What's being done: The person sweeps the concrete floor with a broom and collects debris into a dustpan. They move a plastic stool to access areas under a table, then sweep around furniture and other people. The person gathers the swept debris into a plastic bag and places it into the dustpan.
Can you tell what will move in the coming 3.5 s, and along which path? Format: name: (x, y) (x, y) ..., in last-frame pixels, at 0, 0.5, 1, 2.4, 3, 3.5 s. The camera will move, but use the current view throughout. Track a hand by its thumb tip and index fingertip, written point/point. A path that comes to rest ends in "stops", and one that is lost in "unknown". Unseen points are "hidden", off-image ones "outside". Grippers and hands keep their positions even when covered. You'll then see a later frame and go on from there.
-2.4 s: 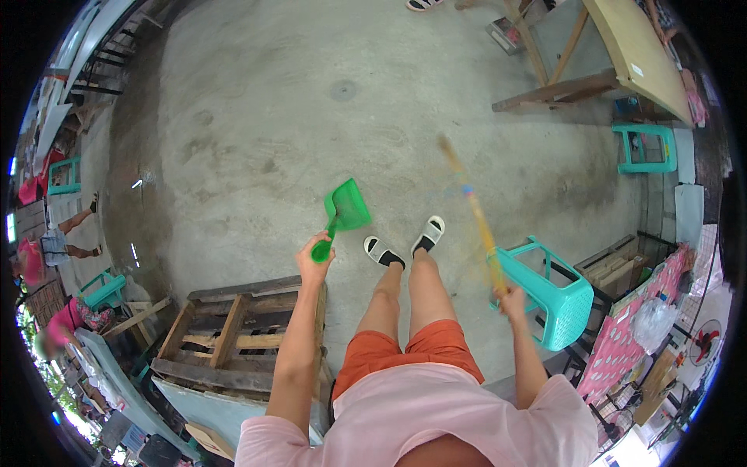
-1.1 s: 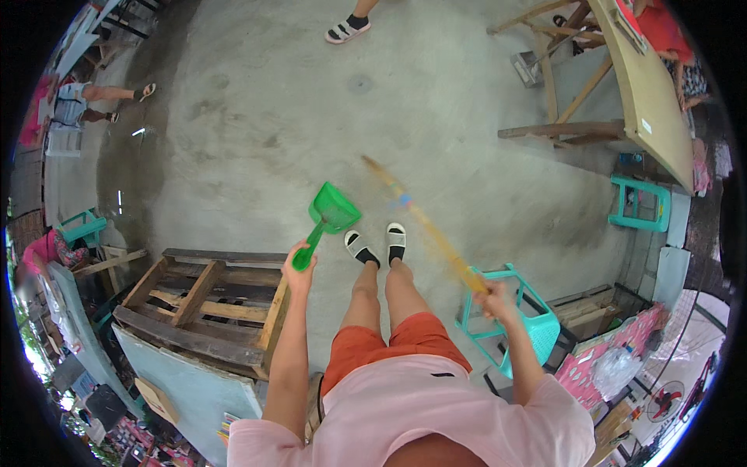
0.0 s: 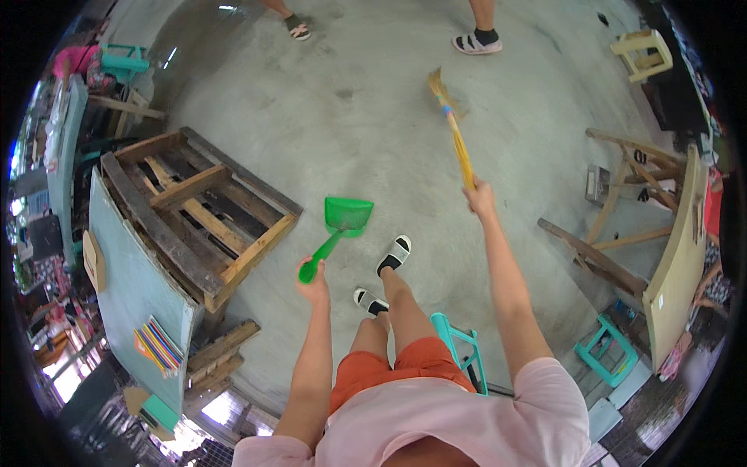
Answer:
green long-handled dustpan: (341, 228) (326, 231) (316, 248) (266, 300) (265, 300) (296, 312)
yellow-handled straw broom: (452, 124) (374, 236) (345, 210) (302, 261) (327, 267) (389, 328)
left hand: (324, 261)/(314, 258) (323, 268)/(313, 266) (319, 278)/(310, 277) (258, 321)/(252, 316) (257, 322)/(251, 316) (274, 331)/(272, 325)
right hand: (465, 192)/(468, 186) (433, 308)/(433, 285) (396, 250)/(393, 240) (338, 306)/(339, 297) (331, 325)/(337, 320) (390, 392)/(394, 380)

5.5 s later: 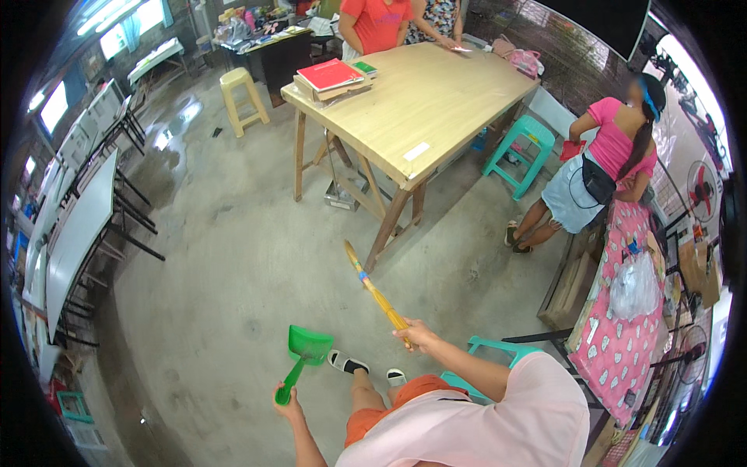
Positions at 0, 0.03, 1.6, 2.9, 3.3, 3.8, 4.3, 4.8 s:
green long-handled dustpan: (305, 354) (300, 350) (263, 250) (270, 246) (266, 243) (259, 244) (251, 256) (238, 263)
yellow-handled straw broom: (370, 286) (367, 286) (287, 229) (312, 165) (301, 200) (295, 196) (281, 207) (271, 242)
left hand: (293, 391)/(282, 387) (290, 386)/(279, 381) (257, 269)/(250, 265) (252, 269)/(246, 269) (256, 263)/(251, 261) (261, 258)/(254, 255) (255, 271)/(248, 268) (243, 286)/(236, 283)
right hand: (391, 335)/(391, 321) (390, 333)/(390, 320) (324, 253)/(325, 247) (316, 185)/(319, 179) (313, 223)/(315, 223) (318, 220)/(319, 220) (319, 219)/(317, 215) (323, 240)/(320, 236)

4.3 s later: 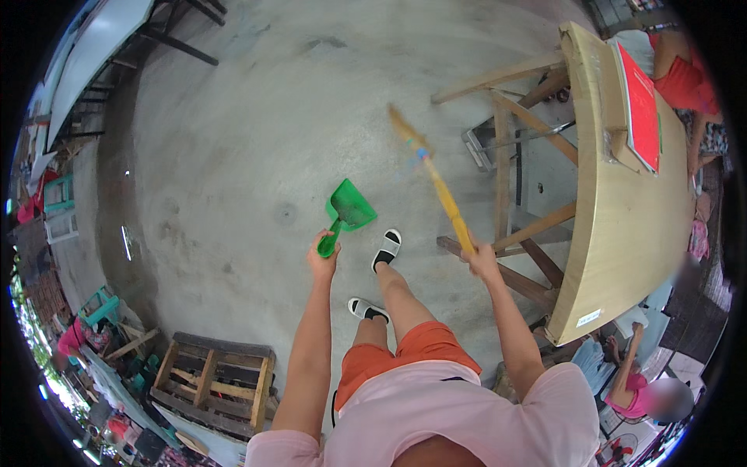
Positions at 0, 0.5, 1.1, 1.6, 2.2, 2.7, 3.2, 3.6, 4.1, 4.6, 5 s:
green long-handled dustpan: (344, 215) (320, 228) (258, 260) (235, 273) (229, 283) (227, 303) (236, 298) (228, 285) (266, 248) (394, 326) (436, 403)
yellow-handled straw broom: (430, 169) (383, 216) (291, 253) (324, 240) (268, 228) (227, 232) (251, 302) (291, 240) (420, 302) (422, 358) (406, 410)
left hand: (338, 245)/(330, 234) (314, 273)/(304, 263) (260, 279)/(252, 271) (237, 301)/(230, 293) (241, 304)/(232, 297) (240, 333)/(232, 332) (238, 327)/(230, 326) (223, 325)/(213, 320) (219, 289)/(204, 281) (302, 324)/(297, 315) (401, 381)/(412, 377)
right hand: (462, 253)/(463, 235) (446, 301)/(446, 280) (336, 292)/(334, 280) (334, 286)/(336, 285) (304, 278)/(303, 267) (282, 269)/(276, 252) (293, 305)/(292, 295) (362, 331)/(360, 304) (404, 357)/(408, 348) (408, 378)/(405, 379) (394, 409)/(390, 409)

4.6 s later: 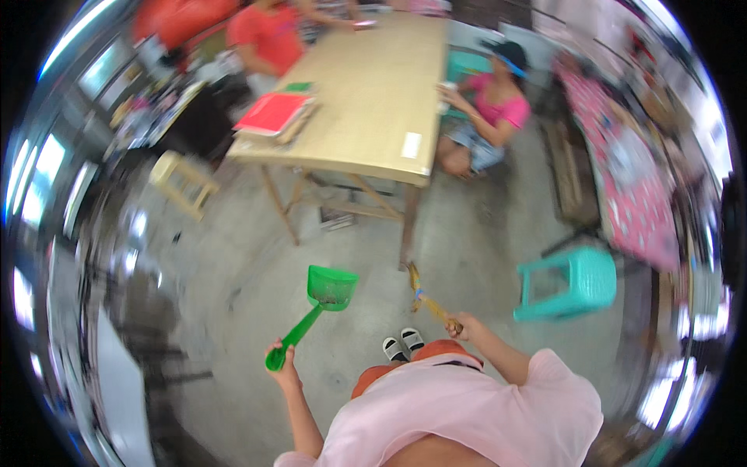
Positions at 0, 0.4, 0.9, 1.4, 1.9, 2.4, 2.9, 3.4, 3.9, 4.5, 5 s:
green long-handled dustpan: (322, 302) (430, 291) (540, 248) (581, 183) (581, 122) (572, 83) (547, 55) (527, 43) (521, 38) (521, 44) (516, 55)
yellow-handled straw broom: (425, 299) (493, 324) (535, 319) (568, 252) (578, 180) (577, 128) (554, 88) (539, 72) (533, 57) hidden hidden
left hand: (293, 350)/(281, 345) (365, 311)/(358, 301) (493, 248)/(488, 237) (557, 188)/(551, 180) (568, 126)/(564, 120) (564, 87)/(560, 83) (545, 60)/(541, 57) (528, 48)/(525, 46) (523, 39)/(520, 39) (519, 35)/(515, 35) (555, 112)/(556, 114)
right hand: (446, 316)/(448, 319) (486, 337)/(485, 341) (532, 336)/(531, 341) (573, 281)/(571, 284) (583, 194)/(582, 197) (583, 130)/(580, 132) (562, 88)/(559, 91) (544, 71)/(543, 74) (534, 52)/(532, 56) (516, 45)/(511, 43) (513, 49)/(509, 47)

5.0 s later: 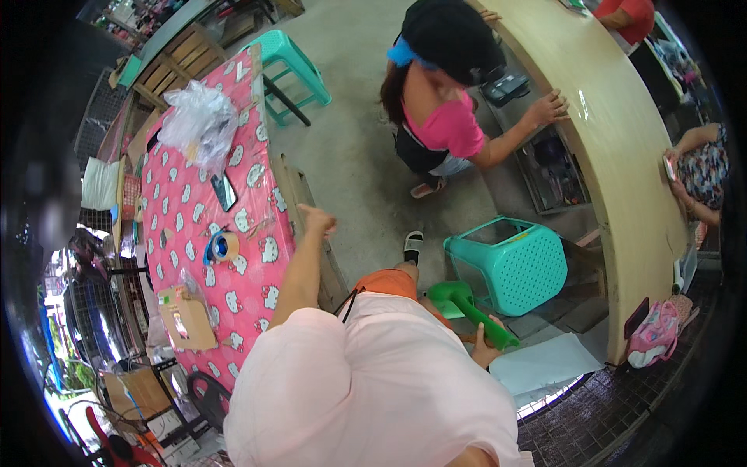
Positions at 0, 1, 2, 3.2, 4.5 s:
green long-handled dustpan: (465, 307) (483, 332) (511, 311) (541, 282) (563, 234)
yellow-handled straw broom: hidden (485, 370) (504, 346) (543, 321) (570, 307)
teal plastic stool: (514, 266) (514, 258) (494, 216) (483, 140) (483, 140)
left hand: (333, 219)/(330, 224) (497, 257)/(488, 240) (490, 194)/(482, 196) (510, 278)/(523, 283) (548, 238)/(556, 230)
right hand: (480, 325)/(492, 319) (452, 340)/(472, 330) (472, 309)/(494, 301) (519, 275)/(540, 263) (583, 312)/(582, 319)

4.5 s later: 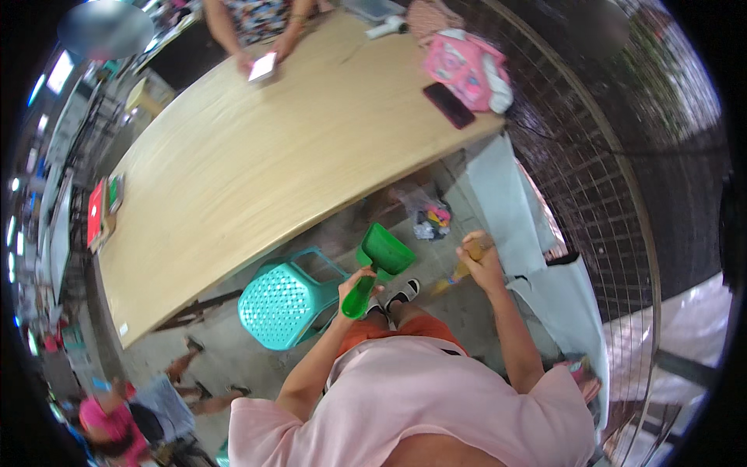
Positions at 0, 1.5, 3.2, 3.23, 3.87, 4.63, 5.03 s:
green long-handled dustpan: (377, 264) (354, 401) (272, 372) (271, 371) (297, 392) (396, 330) (472, 277)
yellow-handled straw broom: (459, 272) (239, 277) hidden hidden hidden hidden hidden
left hand: (385, 288)/(375, 276) (389, 427)/(382, 432) (282, 410)/(279, 415) (281, 410)/(278, 415) (323, 423)/(319, 429) (431, 341)/(411, 334) (415, 281)/(406, 257)
right hand: (465, 249)/(472, 246) (337, 227)/(329, 228) (364, 210)/(356, 209) (363, 209)/(356, 209) (313, 222)/(306, 224) (418, 378)/(416, 362) (510, 300)/(523, 292)

